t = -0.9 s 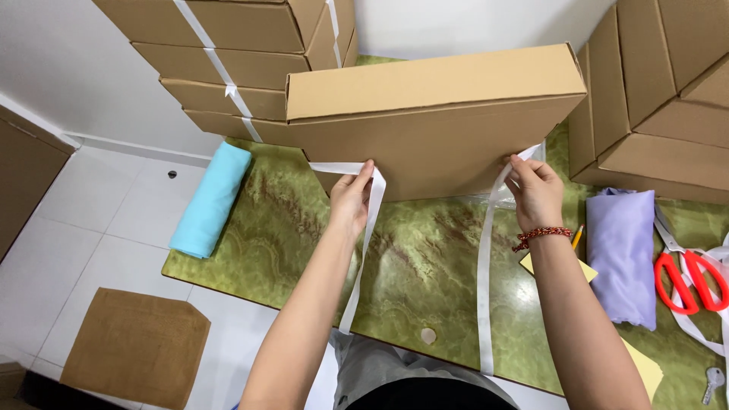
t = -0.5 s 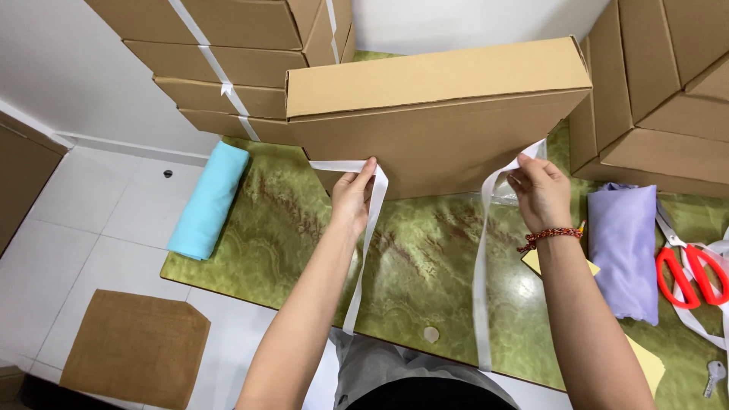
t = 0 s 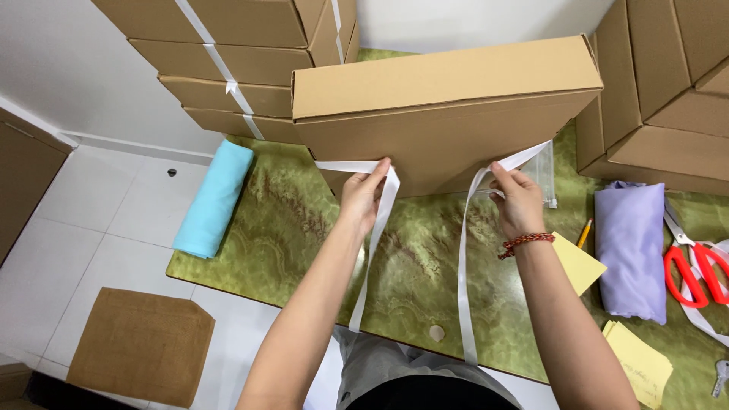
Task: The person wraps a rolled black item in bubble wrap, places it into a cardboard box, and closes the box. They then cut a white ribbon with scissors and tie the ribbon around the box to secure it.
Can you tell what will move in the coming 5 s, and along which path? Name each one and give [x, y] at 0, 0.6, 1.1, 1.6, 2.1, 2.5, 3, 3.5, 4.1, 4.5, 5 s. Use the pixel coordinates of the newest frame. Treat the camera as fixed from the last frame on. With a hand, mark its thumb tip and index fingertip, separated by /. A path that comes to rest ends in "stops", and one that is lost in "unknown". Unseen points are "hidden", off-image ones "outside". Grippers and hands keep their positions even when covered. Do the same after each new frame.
white ribbon: [391, 180] [423, 184] [421, 185] [424, 179] [424, 178] [424, 177] [428, 180] [429, 177] [435, 172] [438, 167] [432, 159]
left hand: [391, 160]/[386, 167] [425, 164]/[418, 170] [427, 173]/[420, 176] [432, 166]/[415, 172] [432, 164]/[420, 173] [431, 165]/[415, 175] [414, 191]/[420, 182] [400, 207]/[416, 192] [430, 163]/[421, 150] [440, 132]/[428, 122] [437, 104]/[427, 95]
right hand: [491, 163]/[493, 175] [421, 182]/[424, 190] [405, 187]/[408, 194] [439, 181]/[444, 182] [424, 188]/[431, 175] [433, 186]/[433, 181] [436, 179]/[436, 177] [433, 171]/[433, 171] [434, 176]/[433, 179] [433, 179]/[430, 178] [430, 178]/[422, 178]

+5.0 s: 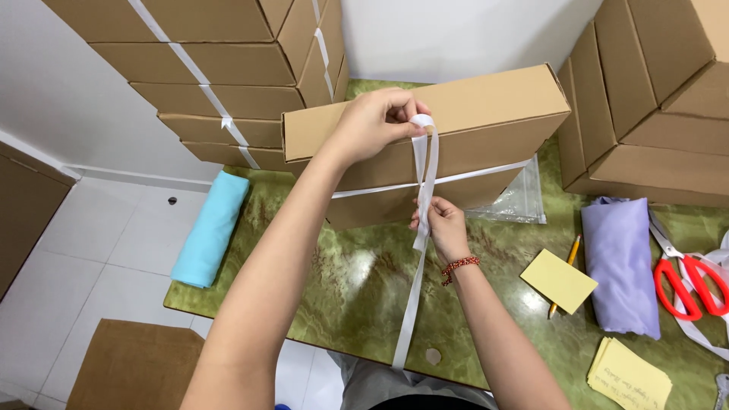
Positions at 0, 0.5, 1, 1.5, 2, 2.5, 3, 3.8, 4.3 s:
flat brown cardboard box: [424, 147] [424, 147] [424, 147] [424, 147] [424, 147] [424, 147] [423, 143] [423, 141] [400, 120]
white ribbon: [424, 184] [424, 181] [419, 183] [421, 175] [421, 174] [421, 171] [418, 174] [418, 173] [389, 135]
left hand: [424, 135]/[414, 128] [426, 121]/[421, 113] [421, 89]/[418, 92] [409, 77]/[400, 78] [407, 75]/[394, 79] [410, 77]/[405, 90] [427, 160]/[406, 95] [426, 151]/[412, 89] [372, 89]/[355, 37]
right hand: [424, 201]/[416, 201] [415, 205]/[412, 208] [415, 210]/[411, 210] [408, 208]/[405, 211] [409, 203]/[405, 206] [414, 194]/[412, 198] [412, 192]/[409, 195] [414, 219]/[412, 223] [415, 233]/[413, 240]

